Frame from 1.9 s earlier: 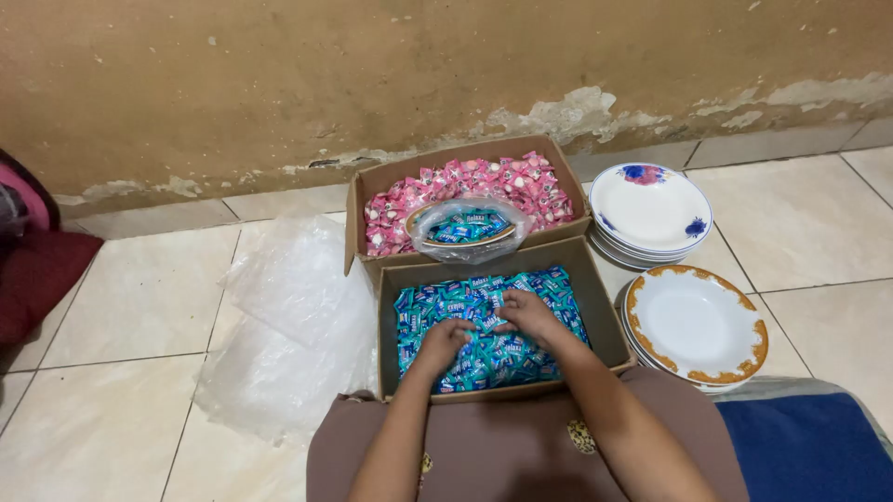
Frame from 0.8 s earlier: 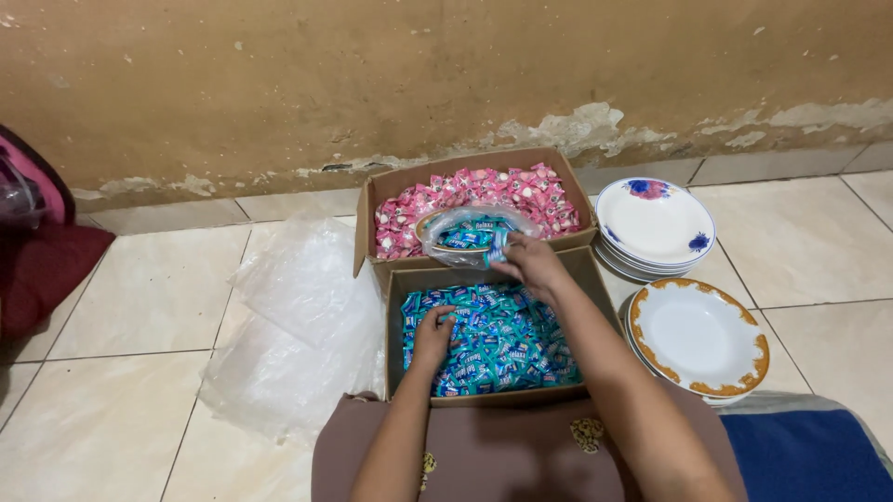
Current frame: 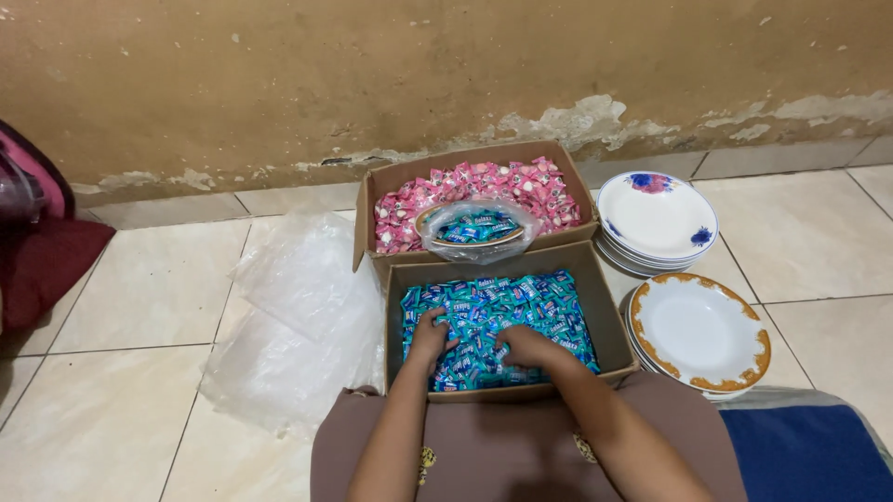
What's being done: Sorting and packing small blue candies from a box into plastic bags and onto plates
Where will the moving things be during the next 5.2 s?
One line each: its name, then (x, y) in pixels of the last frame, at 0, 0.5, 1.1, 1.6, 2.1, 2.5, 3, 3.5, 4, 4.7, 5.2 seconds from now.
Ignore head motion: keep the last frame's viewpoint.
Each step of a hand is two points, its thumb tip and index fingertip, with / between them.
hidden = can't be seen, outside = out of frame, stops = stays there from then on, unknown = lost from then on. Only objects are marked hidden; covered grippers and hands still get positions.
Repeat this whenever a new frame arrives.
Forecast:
handful of blue candies: hidden (507, 331) (498, 239) hidden hidden hidden hidden hidden hidden hidden hidden
handful of blue candies: hidden hidden hidden hidden (442, 330) (450, 330) (466, 237) hidden hidden hidden hidden
handful of blue candies: hidden hidden hidden hidden hidden hidden hidden hidden (518, 312) (503, 239) hidden
left hand: (446, 323)/(443, 311) (450, 327)/(447, 312) (460, 338)/(459, 323) (449, 332)/(456, 317) (445, 329)/(445, 312) (456, 327)/(451, 311) (464, 241)/(448, 227) (467, 374)/(463, 341) (455, 325)/(450, 314) (460, 315)/(449, 311) (461, 318)/(452, 311)
right hand: (505, 361)/(497, 348) (503, 339)/(500, 326) (492, 249)/(499, 232) (520, 375)/(524, 359) (510, 342)/(509, 327) (504, 329)/(507, 316) (504, 323)/(504, 313) (505, 324)/(504, 313) (512, 313)/(511, 304) (498, 244)/(510, 230) (516, 356)/(516, 329)

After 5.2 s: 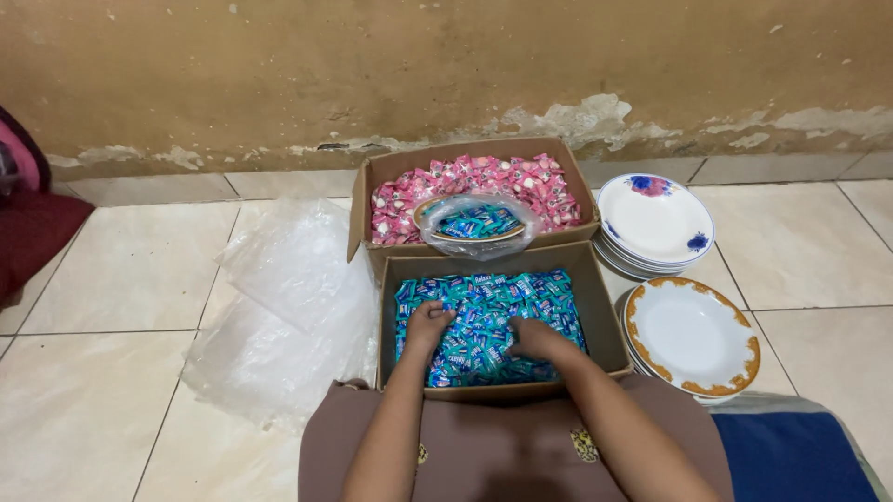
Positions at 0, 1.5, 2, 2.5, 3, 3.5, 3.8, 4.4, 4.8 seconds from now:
handful of blue candies: hidden hidden (447, 323) (444, 324) (433, 333) (456, 234) hidden hidden hidden
left hand: (453, 311)/(444, 304) (456, 322)/(451, 311) (453, 324)/(453, 314) (440, 309)/(447, 306) (433, 322)/(420, 311) (449, 221)/(435, 215) (418, 222)/(395, 207) (439, 262)/(438, 258) (440, 279)/(429, 257)
right hand: (507, 351)/(508, 324) (508, 310)/(509, 300) (509, 311)/(507, 300) (512, 308)/(513, 289) (531, 253)/(550, 226) (530, 289)/(535, 271) (536, 258)/(550, 237) (536, 254)/(539, 249) (528, 259)/(545, 224)

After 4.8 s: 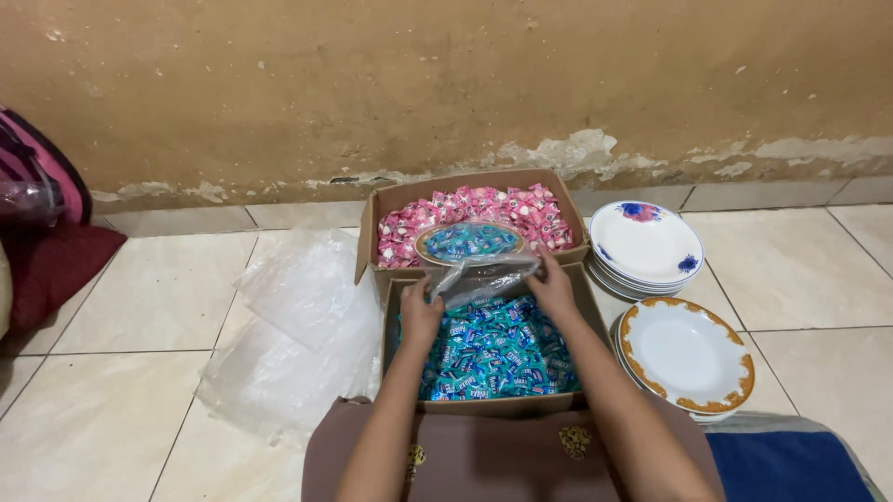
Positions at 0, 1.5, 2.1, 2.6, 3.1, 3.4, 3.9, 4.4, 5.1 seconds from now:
clear plastic bag: (477, 264) (477, 274) (474, 275) (477, 277) (480, 278) (477, 279) (477, 283) (481, 278) (491, 302)
left hand: (437, 297)/(428, 277) (422, 331)/(420, 331) (434, 325)/(430, 335) (428, 331)/(429, 326) (421, 323)/(417, 330) (419, 322)/(415, 329) (411, 334)/(430, 315) (415, 317)/(429, 332) (441, 362)/(453, 347)
right hand: (519, 278)/(534, 246) (534, 294)/(536, 288) (540, 291)/(541, 282) (547, 293)/(550, 275) (545, 297)/(558, 302) (545, 298)/(558, 312) (551, 318)/(546, 307) (563, 309)/(539, 305) (573, 360)/(550, 358)

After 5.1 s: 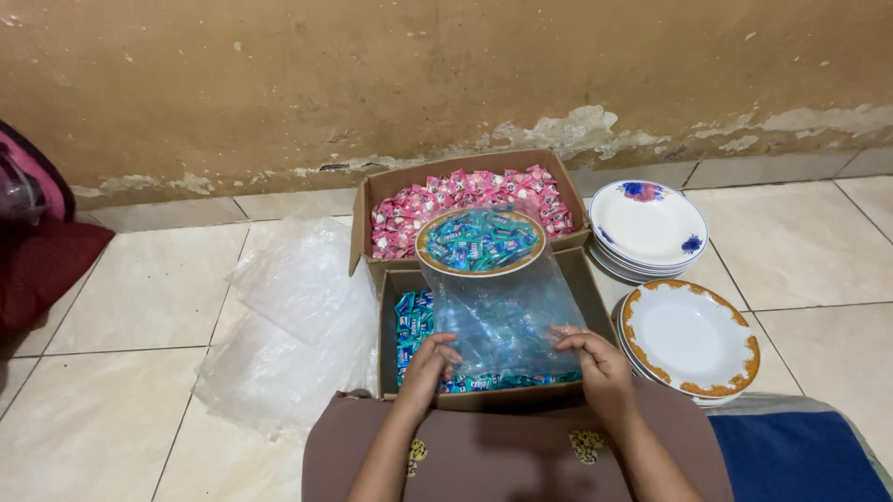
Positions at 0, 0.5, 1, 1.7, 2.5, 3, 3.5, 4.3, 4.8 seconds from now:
orange-rimmed white plate: (480, 241) (484, 239) (480, 236) (478, 235) (483, 239) (481, 251) (480, 260) (478, 258) (483, 264)
clear plastic bag: (494, 294) (500, 267) (499, 263) (499, 263) (483, 239) (482, 249) (480, 258) (478, 256) (483, 261)
left hand: (443, 356)/(456, 340) (455, 254)/(482, 260) (461, 255)/(477, 256) (455, 263)/(462, 258) (459, 262)/(453, 272) (454, 282)/(468, 294) (410, 266)/(444, 278) (412, 276)/(434, 267) (425, 284)/(440, 276)
right hand: (581, 353)/(557, 351) (562, 366)/(547, 363) (575, 359)/(552, 349) (553, 357)/(562, 324) (533, 242)/(516, 253) (516, 269)/(521, 263) (509, 291)/(510, 285) (529, 258)/(509, 257) (540, 257)/(519, 254)

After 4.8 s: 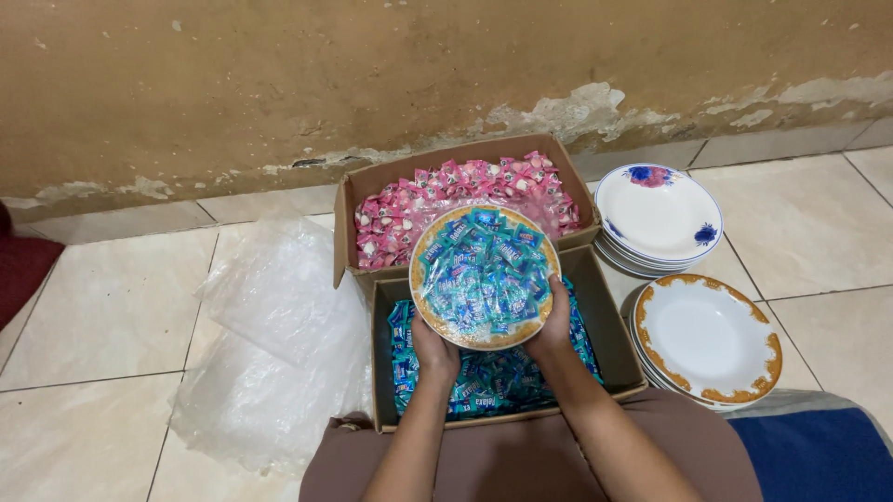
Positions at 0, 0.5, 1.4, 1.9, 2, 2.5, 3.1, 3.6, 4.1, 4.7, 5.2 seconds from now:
orange-rimmed white plate: (484, 276) (485, 278) (484, 280) (483, 279) (483, 277) (484, 276) (509, 263) (740, 376) (784, 416) outside outside
clear plastic bag: (484, 273) (485, 275) (484, 277) (483, 276) (483, 274) (484, 273) (514, 262) (751, 377) (797, 415) outside outside
orange-rimmed white plate: (707, 337) (707, 337) (707, 337) (707, 337) (707, 337) (707, 337) (707, 337) (707, 337) (707, 337) (764, 354) (757, 343)
left hand: (419, 301)/(435, 289) (418, 306)/(439, 289) (416, 312)/(421, 299) (419, 320)/(415, 311) (419, 320)/(413, 312) (415, 321)/(398, 318) (461, 319)/(441, 292) (700, 407)/(674, 364) (738, 435)/(708, 391) (699, 329)/(675, 310) (706, 326)/(664, 325)
right hand: (551, 269)/(524, 265) (550, 270)/(523, 269) (545, 289)/(514, 282) (529, 295)/(508, 285) (529, 291)/(506, 280) (527, 298)/(507, 287) (559, 313)/(545, 277) (825, 467)/(799, 412) outside (761, 372)/(802, 362) (754, 357)/(789, 350)

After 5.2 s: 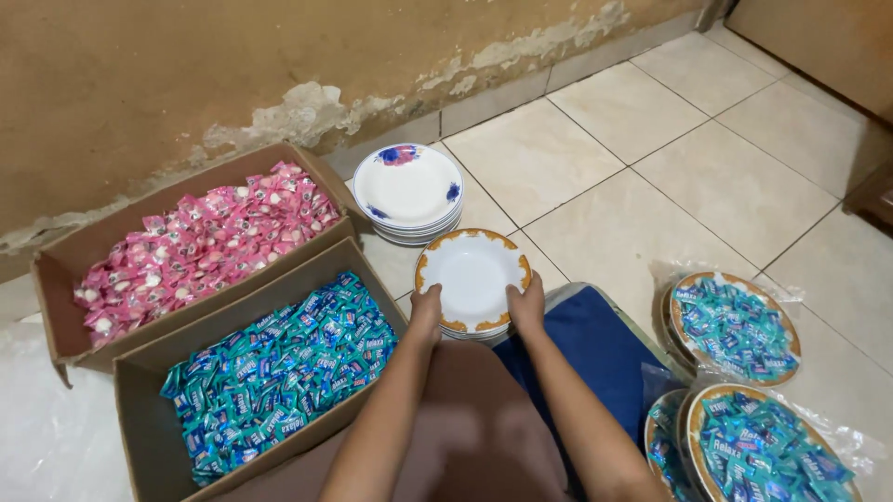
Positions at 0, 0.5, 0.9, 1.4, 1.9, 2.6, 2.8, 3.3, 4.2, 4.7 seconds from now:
orange-rimmed white plate: (473, 279) (410, 304) (212, 376) (224, 421) (208, 430) (198, 432) (171, 452) (164, 461) stops
clear plastic bag: (35, 397) (35, 397) (35, 397) (35, 397) (35, 397) outside outside outside (119, 327) (135, 340)
left hand: (449, 278)/(429, 288) (397, 271)/(373, 265) (191, 397)/(174, 359) (217, 408)/(204, 422) (59, 490)/(43, 479) outside outside outside (192, 398)/(112, 372) (142, 397)/(120, 376)
right hand: (506, 285)/(530, 269) (472, 282)/(483, 247) (306, 307)/(313, 268) (280, 367)/(300, 346) (299, 367)/(296, 344) (295, 373)/(289, 351) (272, 370)/(273, 345) (278, 332)/(284, 303) (295, 309)/(301, 299) (285, 367)/(300, 350)

